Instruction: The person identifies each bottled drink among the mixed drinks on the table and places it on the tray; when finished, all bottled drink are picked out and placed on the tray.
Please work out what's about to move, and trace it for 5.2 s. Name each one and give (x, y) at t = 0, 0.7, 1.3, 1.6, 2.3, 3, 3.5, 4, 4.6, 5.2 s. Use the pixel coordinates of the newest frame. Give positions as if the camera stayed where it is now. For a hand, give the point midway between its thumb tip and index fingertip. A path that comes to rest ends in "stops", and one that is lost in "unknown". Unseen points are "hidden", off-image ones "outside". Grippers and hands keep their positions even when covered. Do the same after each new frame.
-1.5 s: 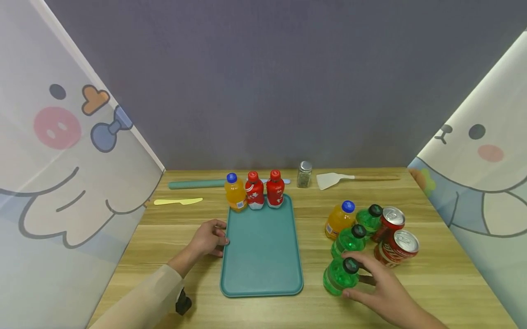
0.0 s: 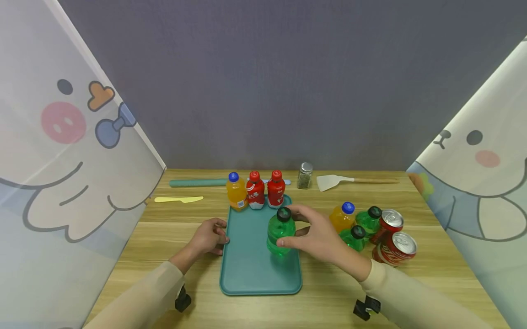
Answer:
green soda bottle with black cap: (282, 232) (250, 214) (239, 212) (235, 212) stops
right hand: (278, 229) (244, 211) (231, 207) (227, 209) (227, 208) (240, 211) (271, 220) (324, 226) (368, 237) (361, 242)

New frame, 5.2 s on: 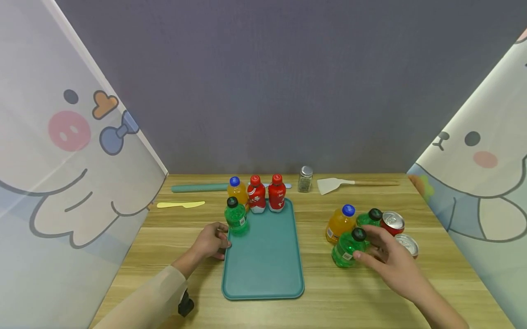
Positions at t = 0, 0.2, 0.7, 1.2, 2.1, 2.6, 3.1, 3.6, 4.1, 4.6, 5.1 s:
green soda bottle with black cap: (348, 249) (348, 249) (349, 248) (346, 251) (333, 256) (315, 239) (285, 220) (264, 213) (257, 213) stops
right hand: (362, 243) (361, 242) (358, 241) (354, 243) (343, 247) (322, 229) (287, 210) (259, 203) (250, 204) (251, 205) (259, 211)

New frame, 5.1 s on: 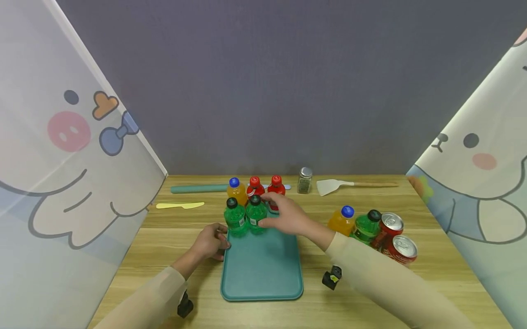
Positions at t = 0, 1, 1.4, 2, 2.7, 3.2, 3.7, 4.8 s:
green soda bottle with black cap: (366, 229) (366, 229) (366, 229) (366, 229) (362, 230) (362, 231) (362, 237) (365, 242)
right hand: (259, 212) (366, 213) (384, 218) (378, 220) (373, 220) (373, 224) (370, 232) (377, 234)

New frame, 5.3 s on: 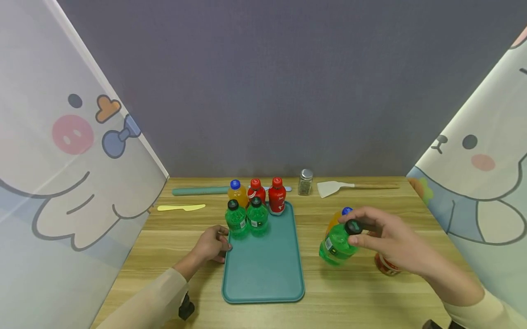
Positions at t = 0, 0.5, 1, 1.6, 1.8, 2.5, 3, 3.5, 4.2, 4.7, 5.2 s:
green soda bottle with black cap: (339, 243) (306, 224) (284, 213) (280, 216) stops
right hand: (350, 234) (310, 215) (284, 204) (278, 204) (277, 204) (285, 202) (326, 199) (347, 213) (341, 221) (344, 221) (339, 220)

